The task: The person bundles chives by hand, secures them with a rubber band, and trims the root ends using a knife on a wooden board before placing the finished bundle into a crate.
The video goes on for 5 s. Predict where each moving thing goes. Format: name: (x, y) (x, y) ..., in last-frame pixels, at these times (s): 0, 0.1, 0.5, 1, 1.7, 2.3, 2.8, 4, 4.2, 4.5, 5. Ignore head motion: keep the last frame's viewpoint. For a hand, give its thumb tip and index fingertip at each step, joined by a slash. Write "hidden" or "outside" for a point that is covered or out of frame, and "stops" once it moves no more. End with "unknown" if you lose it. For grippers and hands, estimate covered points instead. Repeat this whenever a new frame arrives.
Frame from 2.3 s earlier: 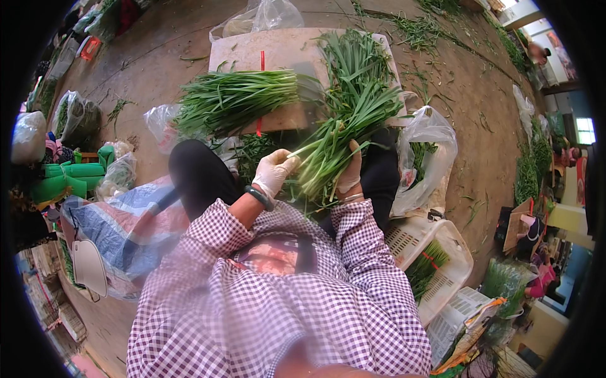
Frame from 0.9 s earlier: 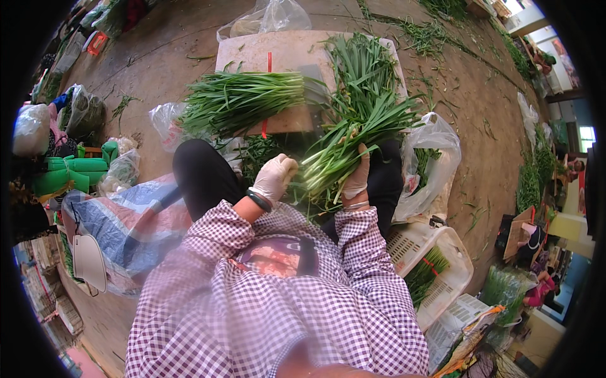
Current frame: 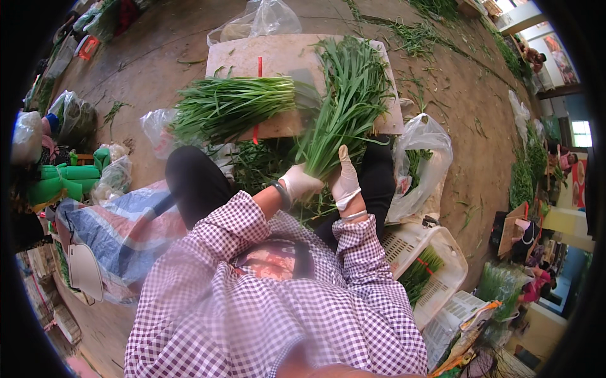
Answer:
handful of green chives: (337, 130) (338, 131) (348, 138) (357, 148) (345, 152) (346, 151) (338, 149) (332, 146) (332, 144) (336, 142) (344, 141)
left hand: (324, 186)/(322, 174) (325, 184)/(322, 173) (337, 200)/(333, 185) (332, 183)/(331, 180) (346, 182)/(337, 182) (329, 174)/(331, 175) (337, 197)/(332, 191) (315, 173)/(327, 187) (315, 175)/(327, 195) (313, 186)/(304, 185) (310, 180)/(309, 178)
right hand: (346, 143)/(327, 142) (333, 159)/(322, 157) (332, 174)/(326, 168) (349, 186)/(345, 184) (337, 195)/(332, 185) (350, 179)/(333, 177) (345, 175)/(331, 170) (326, 177)/(311, 168) (323, 178)/(308, 172) (322, 174)/(313, 171) (330, 169)/(323, 160)

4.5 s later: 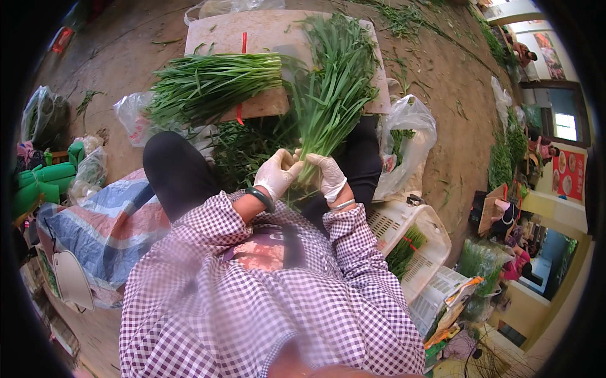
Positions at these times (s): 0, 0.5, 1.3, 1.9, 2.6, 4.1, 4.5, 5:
handful of green chives: (325, 121) (333, 120) (325, 126) (373, 77) (303, 45) (281, 117) (305, 125) (301, 134)
left hand: (301, 166)/(290, 166) (299, 160)/(297, 158) (338, 150)/(333, 135) (350, 92)/(350, 71) (329, 82)/(327, 75) (216, 77)/(218, 70) (255, 108)/(257, 103) (272, 110)/(272, 104)
right hand: (311, 154)/(301, 151) (318, 148)/(310, 139) (298, 192)/(294, 182) (312, 93)/(318, 82) (301, 114)/(313, 97) (331, 176)/(332, 161) (342, 174)/(341, 163) (339, 175)/(340, 165)

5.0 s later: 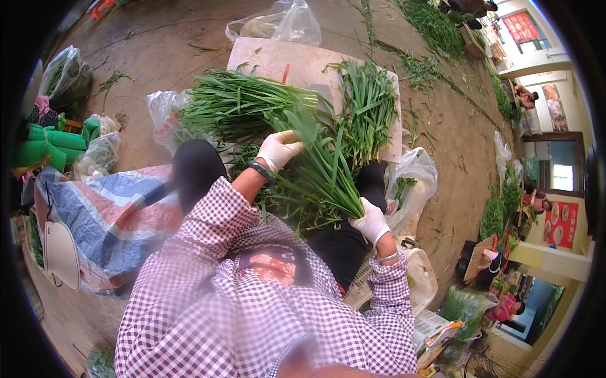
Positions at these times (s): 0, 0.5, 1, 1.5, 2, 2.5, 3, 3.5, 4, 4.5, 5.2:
handful of green chives: (324, 170) (333, 167) (284, 163) (251, 97) (236, 74) (266, 92) hidden hidden hidden hidden hidden
left hand: (303, 143)/(302, 137) (293, 146)/(286, 129) (348, 190)/(354, 174) (273, 94)/(279, 87) (265, 64)/(266, 64) (274, 113)/(281, 86) (275, 118)/(284, 77) (275, 119)/(284, 78) (275, 121)/(285, 83) stops
right hand: (350, 212)/(353, 203) (370, 210)/(376, 202) (368, 188)/(367, 185) (356, 146)/(358, 139) (333, 107)/(332, 102) (318, 100)/(321, 95) (300, 109)/(303, 102) (311, 108)/(312, 106) (313, 102)/(313, 99) (318, 103)/(320, 99) (310, 92)/(311, 89)

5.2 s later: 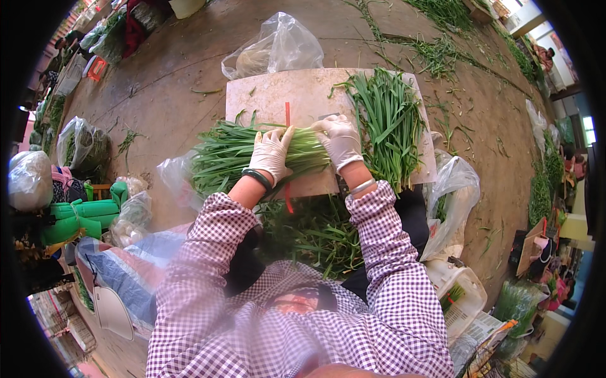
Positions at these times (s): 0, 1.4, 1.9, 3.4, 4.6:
thick bundle of aligned chives: (260, 153) (264, 153) (270, 153) (270, 152) (244, 156)
left hand: (288, 171)/(291, 127) (289, 171)/(295, 135) (286, 169)/(293, 133) (283, 172)/(293, 131) (292, 173)/(291, 140)
right hand: (317, 133)/(317, 129) (323, 122)/(315, 115) (346, 128)/(330, 124) (295, 180)/(291, 174) (303, 166)/(300, 140)

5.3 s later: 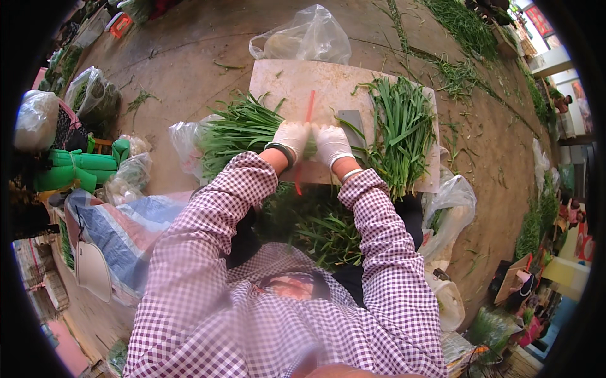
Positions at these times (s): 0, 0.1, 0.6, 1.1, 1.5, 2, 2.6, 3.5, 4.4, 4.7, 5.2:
left hand: (300, 153)/(304, 127) (300, 151)/(303, 130) (299, 147)/(303, 129) (298, 153)/(303, 128) (306, 151)/(306, 125) (307, 155)/(305, 124) (311, 157)/(305, 125) (312, 158)/(307, 126) (312, 157)/(307, 127) (308, 150)/(307, 127) (305, 142)/(308, 128)
right hand: (316, 150)/(315, 127) (316, 149)/(315, 126) (317, 186)/(315, 172) (311, 169)/(312, 166) (323, 136)/(327, 133) (337, 143)/(341, 139) (368, 139)/(371, 138) (329, 135)/(331, 130) stops

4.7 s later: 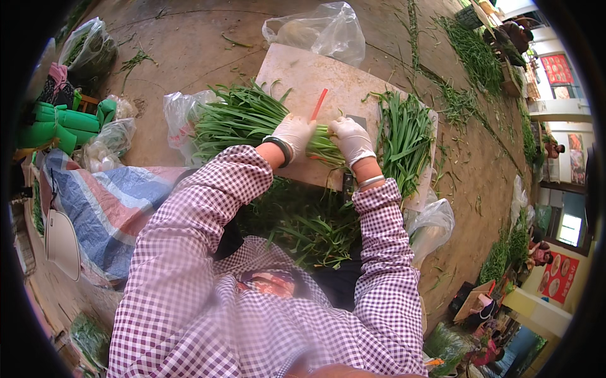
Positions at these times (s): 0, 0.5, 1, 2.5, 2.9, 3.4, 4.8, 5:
red tie strip: (318, 107) (318, 107) (318, 107) (318, 107) (318, 107) (318, 107) (315, 119) (313, 130)
right hand: (334, 133)/(334, 133) (336, 135)/(337, 136) (366, 130)/(370, 129) (334, 129)/(335, 122) (371, 133)/(366, 119) (318, 152)/(340, 114) (316, 110)/(315, 107) (312, 145)/(311, 139)

